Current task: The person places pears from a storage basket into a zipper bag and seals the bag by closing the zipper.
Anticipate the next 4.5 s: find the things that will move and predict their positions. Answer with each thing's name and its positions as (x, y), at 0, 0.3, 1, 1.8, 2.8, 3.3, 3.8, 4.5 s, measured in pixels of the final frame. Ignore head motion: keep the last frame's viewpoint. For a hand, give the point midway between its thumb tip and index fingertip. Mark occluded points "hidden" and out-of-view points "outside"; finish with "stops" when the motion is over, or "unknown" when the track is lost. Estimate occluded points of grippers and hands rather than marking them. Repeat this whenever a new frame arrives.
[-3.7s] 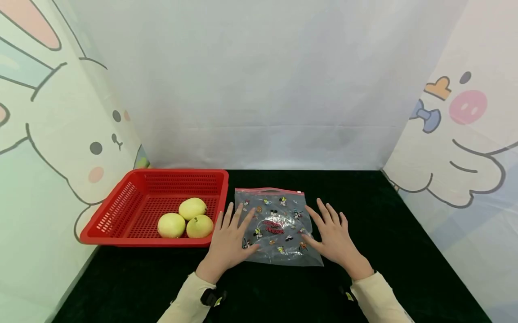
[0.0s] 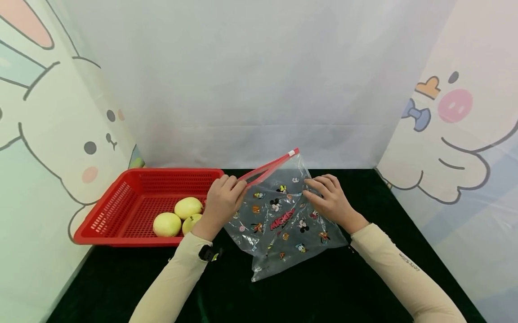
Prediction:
clear zipper bag with cartoon print: (282, 219) (281, 218) (271, 221) (274, 217) (278, 206) (287, 214) (284, 209) (292, 210)
left hand: (245, 187) (246, 186) (237, 181) (255, 188) (252, 190) (265, 208) (251, 206) (246, 213)
right hand: (306, 196) (298, 189) (279, 199) (263, 186) (285, 189) (291, 192) (307, 186) (317, 185)

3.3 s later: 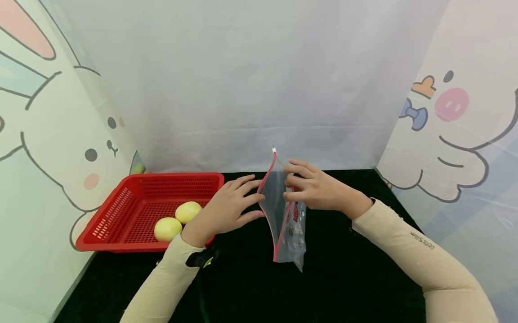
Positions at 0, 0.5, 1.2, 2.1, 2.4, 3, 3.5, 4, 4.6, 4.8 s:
left hand: (263, 210) (250, 208) (246, 215) (252, 212) (235, 210) (198, 216) (187, 215) stops
right hand: (289, 194) (304, 188) (314, 186) (302, 197) (301, 199) (305, 199) (304, 200) stops

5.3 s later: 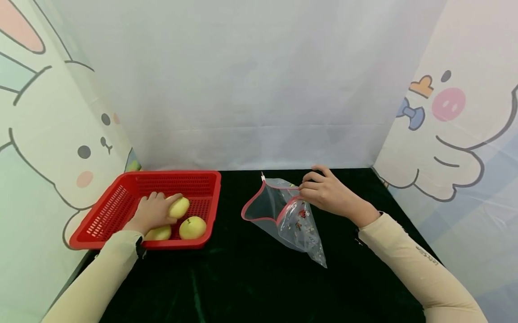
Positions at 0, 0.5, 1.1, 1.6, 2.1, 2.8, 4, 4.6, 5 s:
yellow pear: (177, 207) (184, 195) (215, 194) (246, 196) (266, 205) (264, 216) (303, 221) (307, 219) (307, 218)
left hand: (176, 210) (183, 200) (216, 200) (246, 205) (267, 216) (269, 223) (262, 222) (265, 216) (264, 214)

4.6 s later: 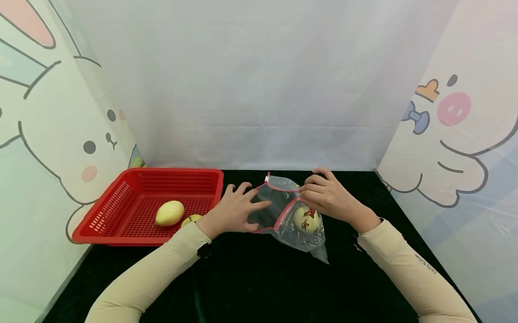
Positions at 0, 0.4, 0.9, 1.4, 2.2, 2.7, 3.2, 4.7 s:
yellow pear: (192, 222) (192, 222) (192, 222) (192, 222) (192, 222) (192, 220) (193, 221) (209, 195)
left hand: (265, 216) (264, 213) (246, 209) (214, 204) (198, 216) (196, 218) (194, 223) (208, 200)

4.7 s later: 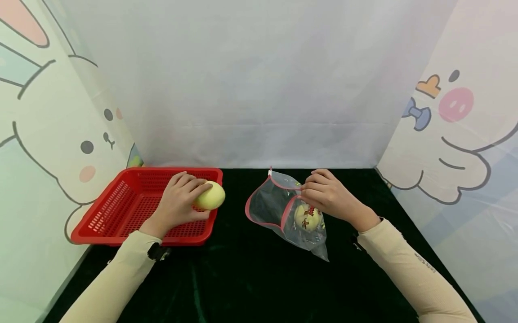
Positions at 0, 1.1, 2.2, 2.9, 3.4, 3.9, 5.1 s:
yellow pear: (210, 196) (262, 203) (267, 214) (289, 228) stops
left hand: (208, 199) (259, 208) (271, 219) (265, 222) (265, 221) (263, 221) (211, 204)

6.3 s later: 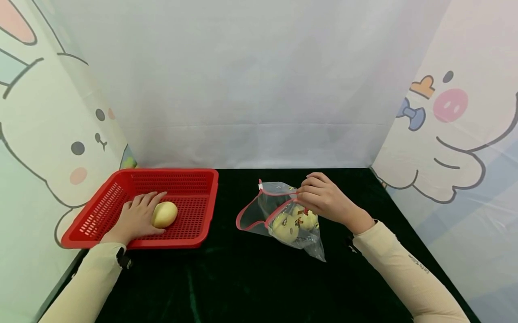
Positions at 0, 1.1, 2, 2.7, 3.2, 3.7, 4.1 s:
yellow pear: (163, 214) (165, 213) (165, 204) (182, 192) (205, 193) (232, 201) (247, 207)
left hand: (162, 213) (161, 215) (160, 206) (177, 194) (199, 196) (227, 204) (244, 211)

